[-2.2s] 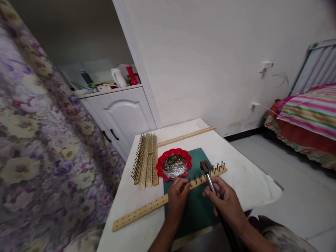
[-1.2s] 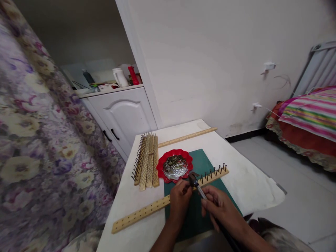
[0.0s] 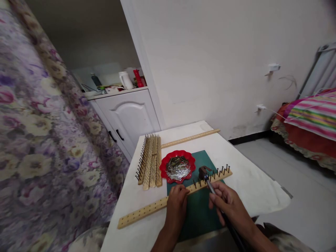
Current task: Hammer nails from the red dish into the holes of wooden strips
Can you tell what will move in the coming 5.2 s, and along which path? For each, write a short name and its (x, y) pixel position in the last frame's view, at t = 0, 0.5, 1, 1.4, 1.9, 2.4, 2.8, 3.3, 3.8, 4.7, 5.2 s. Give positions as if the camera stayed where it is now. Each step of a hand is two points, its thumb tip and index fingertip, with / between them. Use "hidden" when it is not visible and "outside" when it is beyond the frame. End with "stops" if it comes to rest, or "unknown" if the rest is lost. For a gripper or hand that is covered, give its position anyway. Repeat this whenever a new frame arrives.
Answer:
claw hammer: (216, 197) (216, 193) (214, 192) (215, 192) (216, 194) (216, 196) (212, 199) (215, 198) (214, 198) (203, 200) (208, 197)
metal nail: hidden hidden hidden hidden (199, 199) (202, 198) (200, 202) (190, 183) stops
left hand: (185, 194)/(191, 193) (183, 178)/(187, 178) (182, 158)/(183, 160) (181, 158)/(182, 161) (193, 199)/(197, 202) (197, 201)/(199, 203) (198, 200)/(197, 198) (189, 184)/(193, 185) (190, 183)/(193, 185) (189, 186)/(191, 190) (191, 187)/(193, 186)
right hand: (209, 191)/(210, 193) (209, 190)/(209, 190) (209, 189)/(209, 192) (209, 188)/(209, 190) (206, 190)/(208, 182) (206, 193)/(208, 187) (201, 198)/(203, 190) (206, 192)/(206, 186) (205, 193)/(206, 188) (195, 197)/(194, 193) (200, 194)/(200, 190)

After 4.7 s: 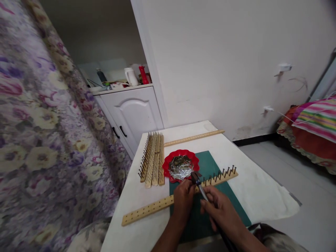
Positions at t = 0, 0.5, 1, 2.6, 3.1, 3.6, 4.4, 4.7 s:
claw hammer: (207, 202) (213, 199) (226, 197) (293, 223) (288, 240) (287, 249) (273, 237) (270, 234)
wooden strip with holes: (183, 195) (183, 195) (183, 195) (183, 195) (183, 195) (183, 195) (188, 213) (190, 210)
left hand: (192, 186)/(194, 190) (194, 187)/(196, 186) (188, 197)/(193, 190) unknown
right hand: (200, 198)/(198, 193) (205, 195)/(204, 191) (218, 190)/(217, 186) (280, 205)/(275, 195) (279, 230)/(273, 217) (278, 238)/(270, 222) (266, 228)/(260, 218) (263, 227)/(257, 218)

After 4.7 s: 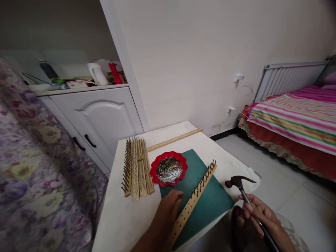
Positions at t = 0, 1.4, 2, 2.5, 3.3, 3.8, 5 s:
claw hammer: (251, 208) (236, 202) (214, 195) (223, 194) (244, 201) (250, 199) (249, 197)
wooden strip with holes: (187, 211) (191, 203) (191, 203) (191, 203) (186, 210) (181, 199) (181, 198)
left hand: (181, 200)/(186, 198) (199, 182)/(200, 185) (199, 182)/(200, 185) (198, 183)/(201, 185) (170, 239)/(177, 218) (167, 209)/(176, 200) (167, 161)/(167, 162)
right hand: (246, 204)/(240, 198) (231, 200)/(228, 197) (207, 191)/(207, 192) (217, 189)/(215, 187) (240, 195)/(235, 187) (247, 197)/(239, 189) (246, 197)/(240, 190)

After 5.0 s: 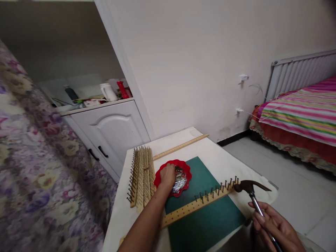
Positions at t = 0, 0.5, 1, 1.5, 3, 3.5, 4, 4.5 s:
claw hammer: (261, 213) (260, 215) (254, 225) (242, 232) (221, 230) (214, 228) (227, 227) (226, 227)
metal nail: hidden hidden (198, 202) (231, 240) (197, 204) stops
left hand: (172, 170)/(172, 170) (173, 169)/(174, 170) (198, 202)/(195, 203) (232, 243)/(236, 248) (197, 204)/(200, 208) (196, 205)/(199, 209) (175, 191)/(177, 192) (167, 177)/(168, 178)
right hand: (256, 213)/(250, 204) (256, 212)/(249, 202) (244, 220)/(242, 212) (233, 231)/(232, 222) (214, 225)/(211, 224) (209, 225)/(209, 227) (224, 228)/(223, 225) (222, 228)/(222, 224)

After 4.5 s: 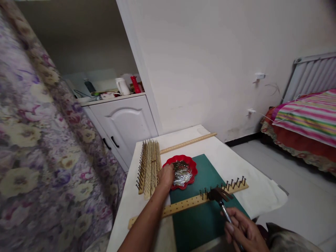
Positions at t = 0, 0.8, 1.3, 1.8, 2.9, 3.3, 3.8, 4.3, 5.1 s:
claw hammer: (230, 220) (233, 222) (235, 222) (235, 223) (208, 213) (219, 220) (220, 224) (221, 224) (226, 222)
metal nail: hidden (191, 196) (195, 196) (197, 193) (195, 196) stops
left hand: (173, 170)/(174, 170) (187, 195)/(191, 194) (191, 196)/(196, 196) (196, 194)/(199, 191) (195, 196)/(197, 199) (195, 199)/(197, 198) (166, 173)/(169, 173) (171, 171)/(171, 172) unknown
right hand: (226, 221)/(225, 218) (228, 219)/(225, 215) (229, 219)/(227, 215) (230, 221)/(227, 217) (201, 208)/(203, 211) (214, 218)/(214, 215) (217, 226)/(217, 224) (218, 226)/(217, 223) (223, 222)/(219, 214)

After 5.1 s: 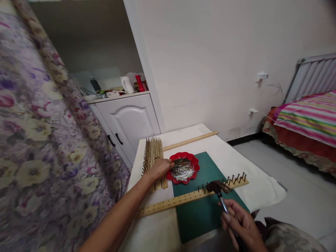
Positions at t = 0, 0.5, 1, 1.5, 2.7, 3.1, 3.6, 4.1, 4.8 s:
claw hammer: (227, 213) (226, 216) (227, 216) (226, 217) (227, 216) (218, 212) (214, 211) (222, 216) (241, 207)
metal nail: hidden hidden (215, 215) (213, 215) (200, 191) (200, 192) (198, 193) (194, 193) (199, 191)
right hand: (224, 212)/(220, 206) (218, 213)/(218, 204) (218, 215)/(219, 203) (217, 214)/(218, 203) (219, 214)/(219, 205) (211, 208)/(211, 208) (205, 207)/(205, 206) (217, 215)/(215, 210) (237, 205)/(234, 197)

